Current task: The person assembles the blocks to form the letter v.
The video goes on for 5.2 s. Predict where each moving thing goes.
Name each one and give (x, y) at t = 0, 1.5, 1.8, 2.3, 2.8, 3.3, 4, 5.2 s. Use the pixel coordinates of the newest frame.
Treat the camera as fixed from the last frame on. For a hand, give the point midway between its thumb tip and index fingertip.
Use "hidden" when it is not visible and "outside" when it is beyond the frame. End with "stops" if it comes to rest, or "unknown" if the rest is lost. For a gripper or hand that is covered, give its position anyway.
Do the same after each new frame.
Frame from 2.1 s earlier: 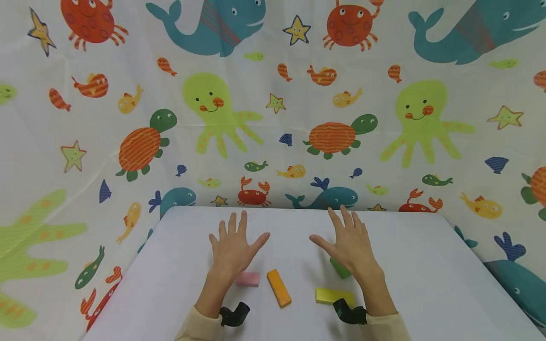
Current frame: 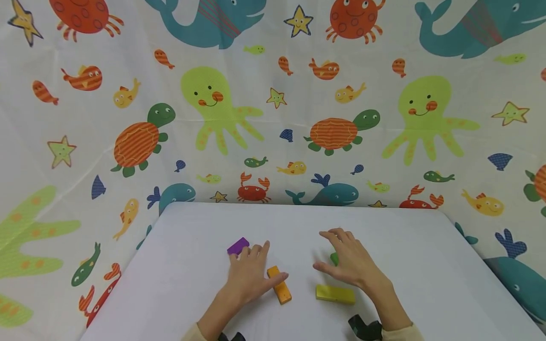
yellow block: (335, 294) (335, 294) (335, 294) (335, 298) (335, 299) (336, 294) (329, 287) (320, 286)
left hand: (273, 260) (281, 283) (278, 285) (274, 288) (274, 288) (276, 286) (275, 281) (273, 285)
right hand: (313, 251) (312, 273) (313, 279) (316, 287) (319, 294) (320, 290) (313, 281) (308, 273)

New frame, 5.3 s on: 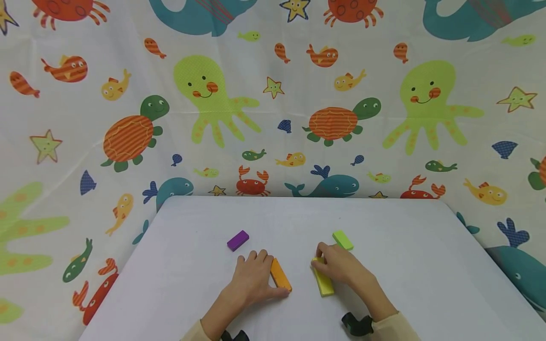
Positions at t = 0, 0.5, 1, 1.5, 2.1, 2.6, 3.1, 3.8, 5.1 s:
yellow block: (322, 278) (323, 277) (322, 277) (321, 276) (320, 274) (317, 272) (315, 271) (310, 270) (305, 272)
right hand: (310, 264) (313, 271) (319, 278) (318, 277) (315, 276) (312, 274) (309, 272) (305, 272) (300, 275)

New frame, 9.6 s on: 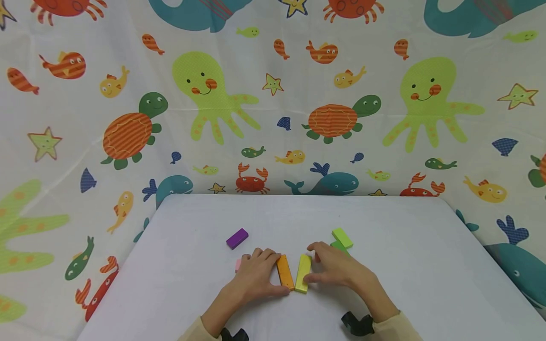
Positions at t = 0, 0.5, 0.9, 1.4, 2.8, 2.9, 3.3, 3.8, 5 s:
right hand: (300, 267) (305, 262) (310, 259) (314, 257) (328, 256) (328, 256) (330, 259) (332, 261) (336, 255)

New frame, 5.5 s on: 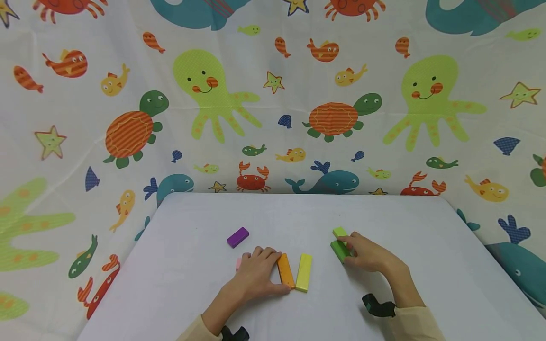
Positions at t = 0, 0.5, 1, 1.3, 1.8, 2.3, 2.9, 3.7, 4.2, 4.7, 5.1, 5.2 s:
dark green block: (340, 251) (339, 251) (337, 252) (336, 251) (333, 251) (330, 249) (329, 249) (328, 249) (325, 247) (323, 244) (320, 239) (319, 239)
right hand: (336, 253) (333, 253) (334, 253) (332, 253) (330, 252) (327, 251) (326, 252) (324, 253) (322, 251) (320, 247) (316, 243) (316, 243)

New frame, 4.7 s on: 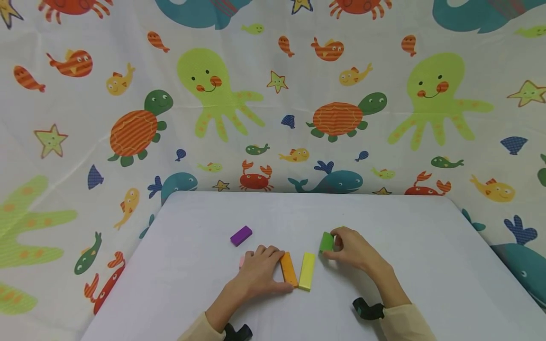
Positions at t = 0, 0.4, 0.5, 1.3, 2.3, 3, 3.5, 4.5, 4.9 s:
dark green block: (327, 243) (324, 239) (323, 239) (316, 240) (313, 241) stops
right hand: (323, 247) (320, 243) (319, 242) (310, 243) stops

